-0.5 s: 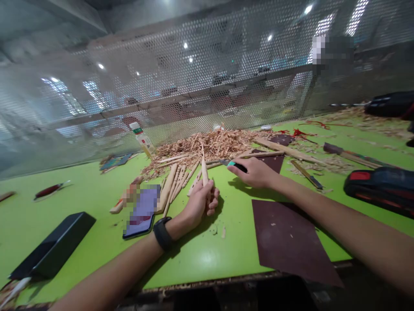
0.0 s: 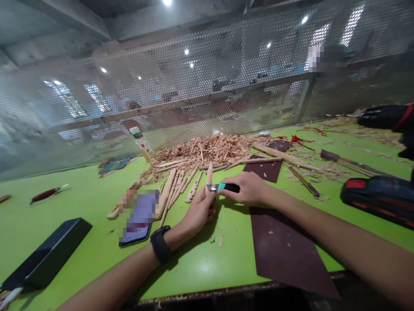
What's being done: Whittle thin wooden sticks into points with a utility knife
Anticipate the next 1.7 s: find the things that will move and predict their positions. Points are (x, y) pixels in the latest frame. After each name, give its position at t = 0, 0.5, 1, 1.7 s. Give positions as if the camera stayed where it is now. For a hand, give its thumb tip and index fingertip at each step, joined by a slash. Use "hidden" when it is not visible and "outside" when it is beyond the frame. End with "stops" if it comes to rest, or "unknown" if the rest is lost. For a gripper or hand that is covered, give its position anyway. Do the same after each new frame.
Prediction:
black and teal utility knife: (227, 187) (236, 169) (227, 190) (228, 188)
left hand: (219, 186)/(213, 197) (212, 184)/(215, 195) (208, 182)/(206, 197) (212, 184)/(211, 196)
right hand: (218, 192)/(223, 191) (229, 169)/(231, 168) (220, 194)/(223, 194) (219, 192)/(223, 192)

